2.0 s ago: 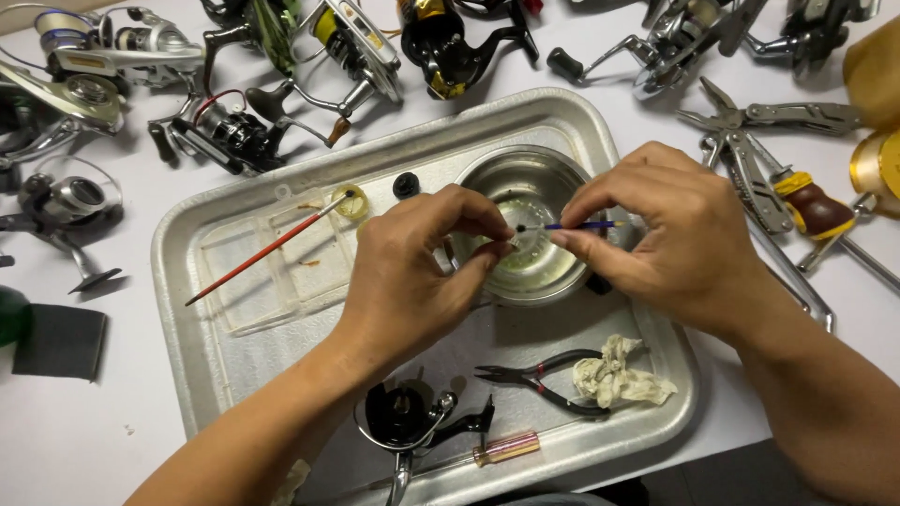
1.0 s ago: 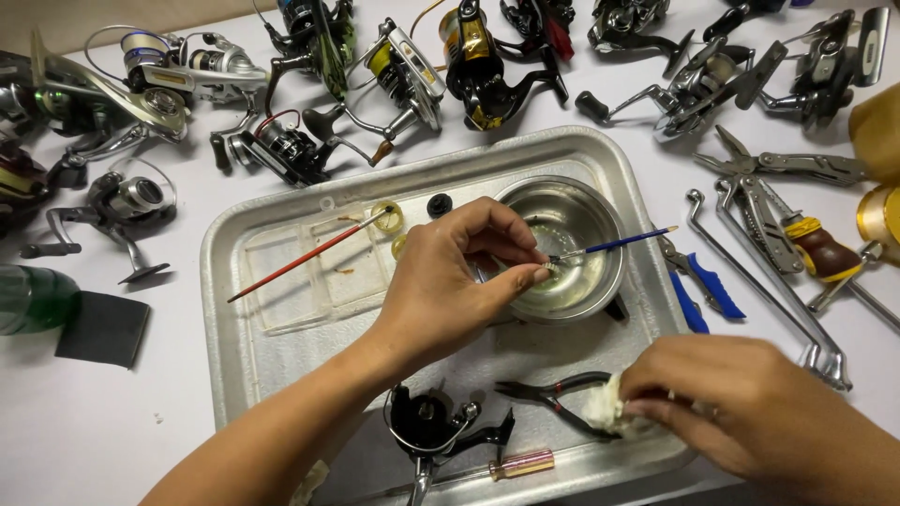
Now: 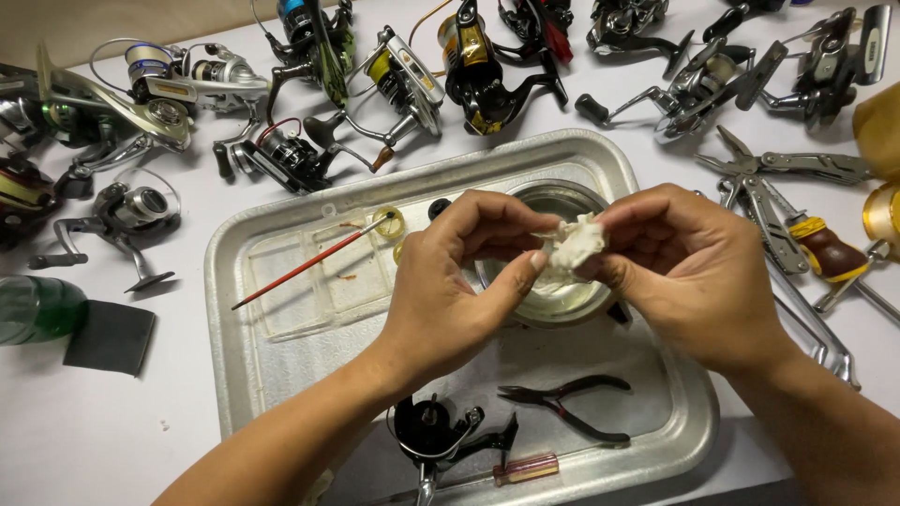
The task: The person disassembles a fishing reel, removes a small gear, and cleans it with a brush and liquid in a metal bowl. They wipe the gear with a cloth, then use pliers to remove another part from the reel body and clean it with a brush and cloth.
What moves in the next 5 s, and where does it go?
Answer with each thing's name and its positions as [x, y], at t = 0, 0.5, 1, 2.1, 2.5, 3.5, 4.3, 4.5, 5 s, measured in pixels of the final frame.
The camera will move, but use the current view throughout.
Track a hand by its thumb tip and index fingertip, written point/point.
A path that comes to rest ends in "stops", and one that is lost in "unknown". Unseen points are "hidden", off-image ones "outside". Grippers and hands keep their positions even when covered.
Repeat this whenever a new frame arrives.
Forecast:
crumpled stained white cloth: [574, 247] [567, 252] [575, 264] [558, 270] [561, 284] [556, 263] [573, 274] [572, 275] [582, 286]
small pale gear: [546, 246] hidden hidden hidden hidden hidden hidden hidden [563, 285]
left hand: [548, 260]/[538, 228] [550, 269]/[547, 261] [553, 270]/[552, 266] [543, 285]/[529, 262] [552, 295]/[534, 284] [533, 258]/[520, 232] [549, 269]/[541, 275] [569, 291]/[552, 280] [566, 290]/[554, 282]
right hand: [584, 273]/[594, 230] [578, 274]/[587, 232] [576, 286]/[582, 256] [576, 302]/[577, 275] [576, 300]/[588, 280] [585, 289]/[585, 255] [585, 302]/[600, 272] [587, 308]/[603, 274] [602, 300]/[594, 275]

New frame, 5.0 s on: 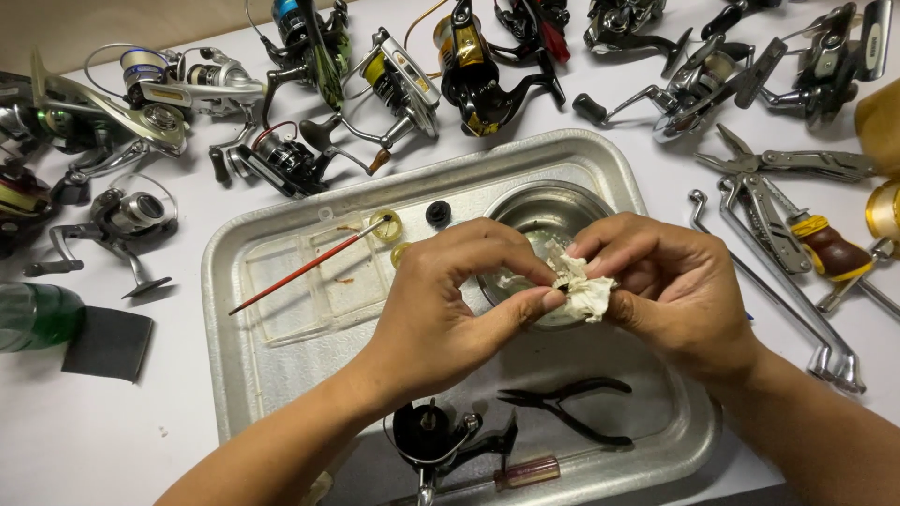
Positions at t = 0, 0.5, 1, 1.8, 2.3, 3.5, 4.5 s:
crumpled stained white cloth: [581, 288] [616, 258] [618, 269] [586, 293] [567, 308] [628, 306] [611, 426]
small pale gear: [561, 288] [539, 257] [538, 273] [562, 287] hidden [513, 269] [449, 286]
left hand: [564, 293]/[552, 286] [532, 270]/[522, 271] [533, 290]/[508, 279] [574, 318]/[566, 284] [569, 326]/[557, 297] [517, 291]/[505, 269] [383, 307]/[392, 291]
right hand: [601, 303]/[594, 277] [636, 275]/[638, 246] [645, 277]/[644, 251] [605, 296]/[596, 277] [577, 316]/[576, 297] [633, 324]/[645, 298] [601, 432]/[595, 417]

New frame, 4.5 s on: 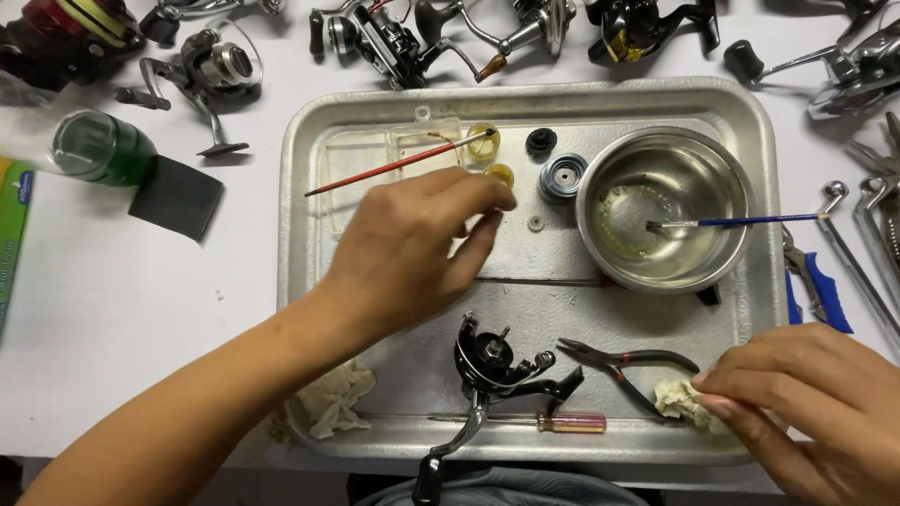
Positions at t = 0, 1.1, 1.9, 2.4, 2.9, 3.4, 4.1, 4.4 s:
blue-handled paintbrush: [737, 221] [737, 221] [737, 221] [737, 221] [737, 221] [737, 221] [730, 210] [736, 191]
crumpled stained white cloth: [683, 401] [719, 402] stops
black spinning reel body without spool: [492, 365] [490, 368] [488, 360] [509, 378] [502, 367] stops
small metal bearing: hidden hidden [650, 351] [620, 379] [656, 362] [716, 285] [661, 204] [656, 208]
left hand: [496, 220]/[511, 205] [505, 400]/[474, 324] [507, 393]/[477, 321] [601, 398]/[602, 337] [682, 375]/[688, 350] [716, 293]/[706, 285] [658, 207]/[668, 198] [647, 210]/[662, 201]
right hand: [705, 400]/[699, 385] [502, 358]/[508, 350] [667, 357]/[632, 351] [623, 378]/[605, 381] [652, 364]/[655, 372] [750, 301]/[728, 297] [724, 226]/[724, 202] [730, 195]/[731, 178]

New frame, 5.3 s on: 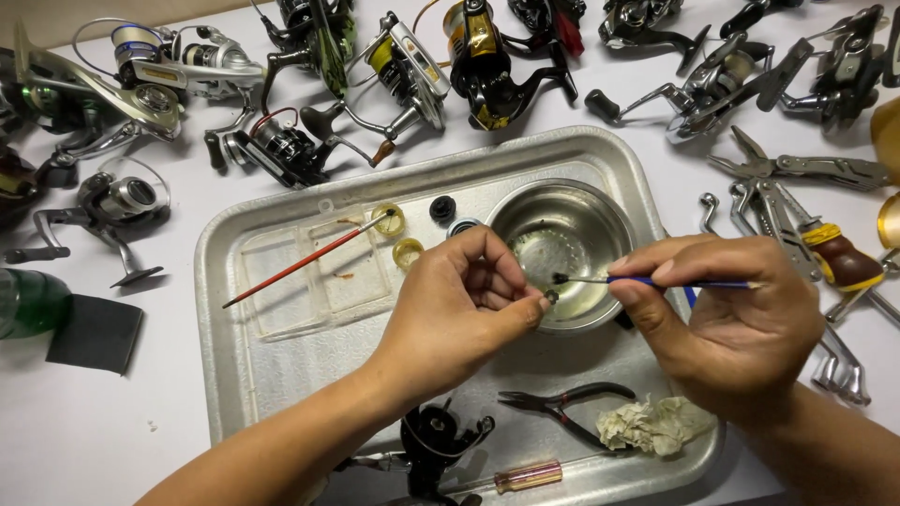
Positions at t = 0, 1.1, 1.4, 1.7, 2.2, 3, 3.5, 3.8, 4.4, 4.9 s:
blue-handled paintbrush: [657, 281] [642, 313] [649, 314] [693, 267] [671, 268] [688, 272] [625, 298] [616, 315] [640, 276] [639, 270]
small metal bearing: [550, 297] [550, 298] [550, 296] [557, 300] [573, 307] [570, 308] [556, 294] [560, 291] [567, 285] [574, 280]
left hand: [549, 302]/[518, 290] [549, 299]/[516, 290] [544, 298]/[520, 285] [538, 287]/[538, 269] [564, 342]/[552, 355] [565, 311]/[548, 318] [546, 300]/[519, 274] [546, 279]/[552, 280] [563, 284]/[563, 247] [569, 282]/[565, 280]
right hand: [616, 291]/[670, 278] [597, 308]/[636, 309] [600, 307]/[641, 307] [651, 268]/[706, 261] [635, 272]/[678, 260] [641, 269]/[694, 265] [577, 298]/[581, 284] [568, 290]/[569, 286] [593, 277]/[597, 270] [586, 282]/[589, 276]

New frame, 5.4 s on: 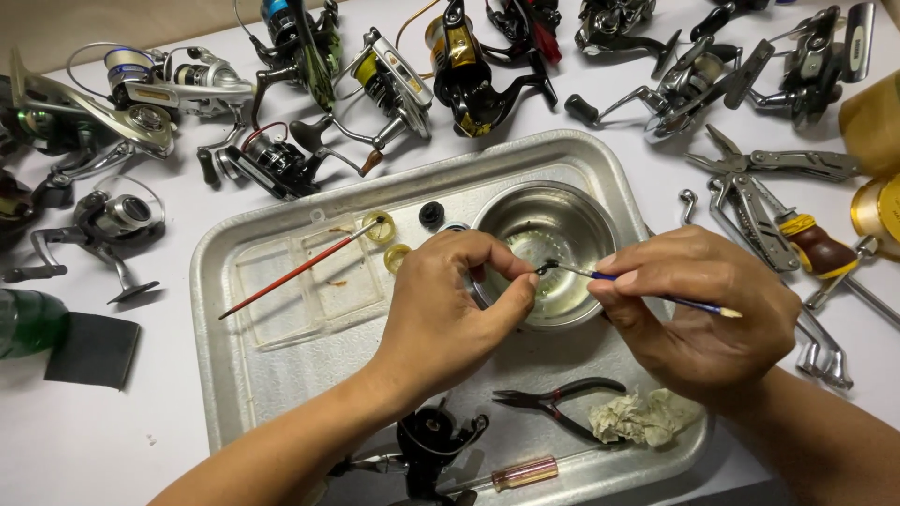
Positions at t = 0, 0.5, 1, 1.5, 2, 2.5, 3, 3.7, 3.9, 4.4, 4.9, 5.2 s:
blue-handled paintbrush: [641, 287] [657, 282] [666, 277] [598, 240] stops
crumpled stained white cloth: [644, 419] [644, 419] [644, 419] [644, 419] [644, 419] [644, 427] [520, 367] [496, 324] [502, 328] [505, 324] [504, 326] [499, 330]
small metal bearing: [540, 271] [540, 273] [560, 288] [527, 284] [530, 281] [527, 356] [504, 354] [471, 352] [462, 351] hidden hidden hidden
left hand: [533, 275]/[524, 283] [531, 281]/[522, 281] [548, 275]/[544, 292] [524, 285]/[516, 278] [521, 286]/[519, 276] [513, 363]/[512, 359] [491, 386]/[487, 385] [465, 350]/[452, 332] [467, 364]/[463, 343] [450, 352]/[452, 349] [472, 354]/[465, 343] [473, 360]/[462, 346]
right hand: [597, 289]/[624, 286] [603, 282]/[639, 281] [615, 275]/[651, 273] [573, 259]/[589, 224] [658, 405]/[665, 365] [675, 456]/[695, 451] [530, 367]/[530, 357] [496, 339]/[530, 344] [510, 344]/[545, 331] [516, 344]/[543, 317] [513, 340]/[536, 318] [510, 339]/[533, 328]

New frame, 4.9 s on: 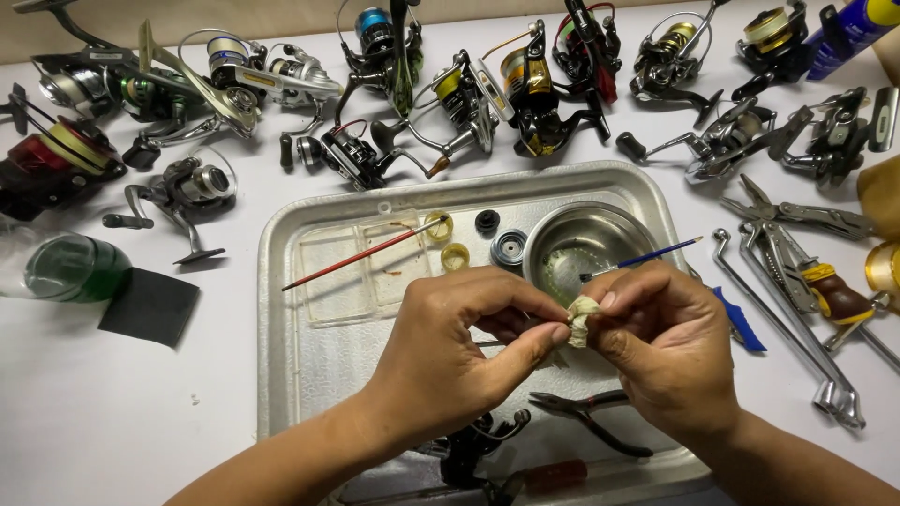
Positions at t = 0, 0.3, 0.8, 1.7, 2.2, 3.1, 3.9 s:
crumpled stained white cloth: [581, 319] [578, 321] [569, 325] [568, 310] [561, 315] [564, 333] [567, 412]
left hand: [569, 332]/[564, 322] [568, 338]/[561, 324] [554, 333]/[563, 328] [563, 326]/[558, 319] [554, 325]/[559, 325] [539, 307]/[541, 314] [509, 293]/[542, 289]
right hand: [590, 332]/[612, 314] [588, 330]/[611, 321] [570, 350]/[582, 325] [583, 322]/[585, 305] [580, 330]/[570, 323] [602, 329]/[606, 303] [587, 330]/[599, 318]

